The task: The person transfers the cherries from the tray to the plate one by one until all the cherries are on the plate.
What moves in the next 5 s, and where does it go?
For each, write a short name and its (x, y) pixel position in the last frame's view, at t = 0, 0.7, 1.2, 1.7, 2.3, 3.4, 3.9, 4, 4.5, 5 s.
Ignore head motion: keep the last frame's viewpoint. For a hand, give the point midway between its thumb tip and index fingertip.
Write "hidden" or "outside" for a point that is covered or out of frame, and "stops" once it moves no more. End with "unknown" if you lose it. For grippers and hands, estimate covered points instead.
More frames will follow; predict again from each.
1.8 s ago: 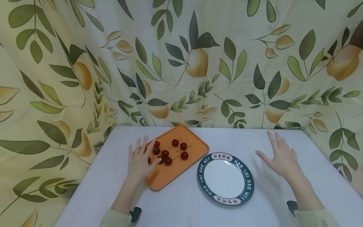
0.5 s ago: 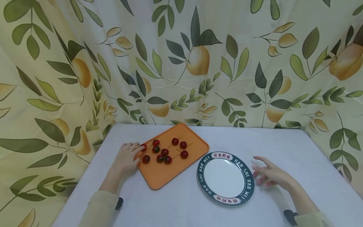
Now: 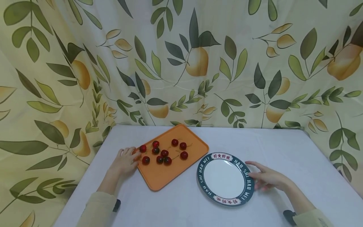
red cherry with stem: (146, 160) (146, 158) (151, 155) (174, 148) (199, 149) (232, 162) (231, 166) stops
left hand: (146, 157) (146, 160) (151, 157) (172, 151) (196, 151) (231, 161) (232, 164) (231, 164) (230, 163) (222, 160)

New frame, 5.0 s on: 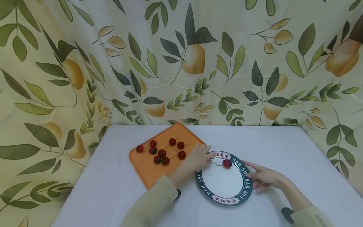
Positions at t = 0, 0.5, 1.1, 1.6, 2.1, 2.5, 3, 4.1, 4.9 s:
left hand: (220, 158) (195, 151) (163, 145) (152, 144) (149, 145) (150, 146) (150, 147) (145, 151) (145, 145)

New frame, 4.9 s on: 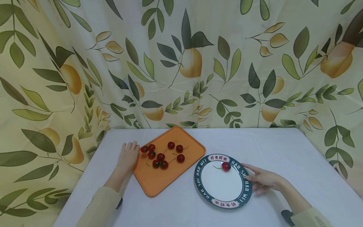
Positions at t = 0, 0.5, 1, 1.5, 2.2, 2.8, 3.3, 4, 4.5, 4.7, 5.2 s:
red cherry with stem: (145, 149) (161, 142) (180, 143) (196, 152) (211, 161) (215, 168) stops
left hand: (144, 149) (159, 141) (177, 141) (194, 152) (209, 159) (214, 162) (213, 164) (204, 159) (187, 156) (182, 154) (167, 150)

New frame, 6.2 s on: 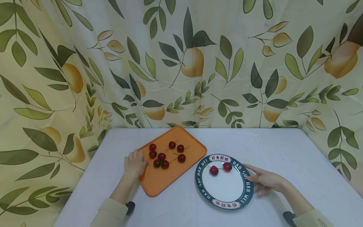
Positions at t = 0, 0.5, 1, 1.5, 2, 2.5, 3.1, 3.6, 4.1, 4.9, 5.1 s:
dark red cherry with stem: (153, 154) (151, 154) (153, 154) (154, 155) (156, 150) (171, 147) (191, 151) (203, 161) (210, 171) (212, 179) (212, 179)
left hand: (152, 156) (153, 158) (156, 158) (156, 158) (158, 153) (172, 150) (190, 156) (202, 166) (209, 172) (213, 179) (213, 180)

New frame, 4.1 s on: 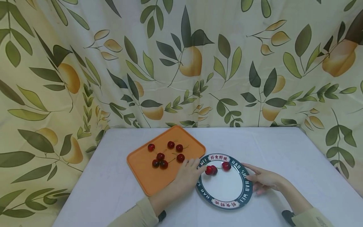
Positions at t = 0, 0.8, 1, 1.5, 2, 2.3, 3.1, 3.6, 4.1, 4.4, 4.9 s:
dark red cherry with stem: (209, 170) (211, 179) (211, 178) (211, 178) stops
left hand: (208, 172) (212, 179) (212, 179) (210, 178) (206, 170) (197, 163) (166, 147) (160, 147) (159, 147) (159, 148) (156, 151)

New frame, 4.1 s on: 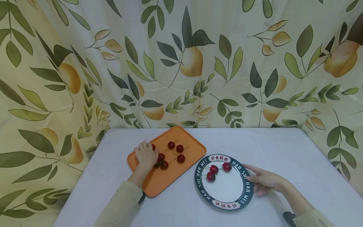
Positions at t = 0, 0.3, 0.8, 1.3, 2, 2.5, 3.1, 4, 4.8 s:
red cherry with stem: (153, 147) (153, 147) (154, 147) (154, 146) (158, 142) (175, 139) (201, 145) (231, 160) (236, 171)
left hand: (160, 147) (159, 148) (157, 151) (158, 151) (162, 145) (177, 145) (202, 154) (231, 165) (238, 172)

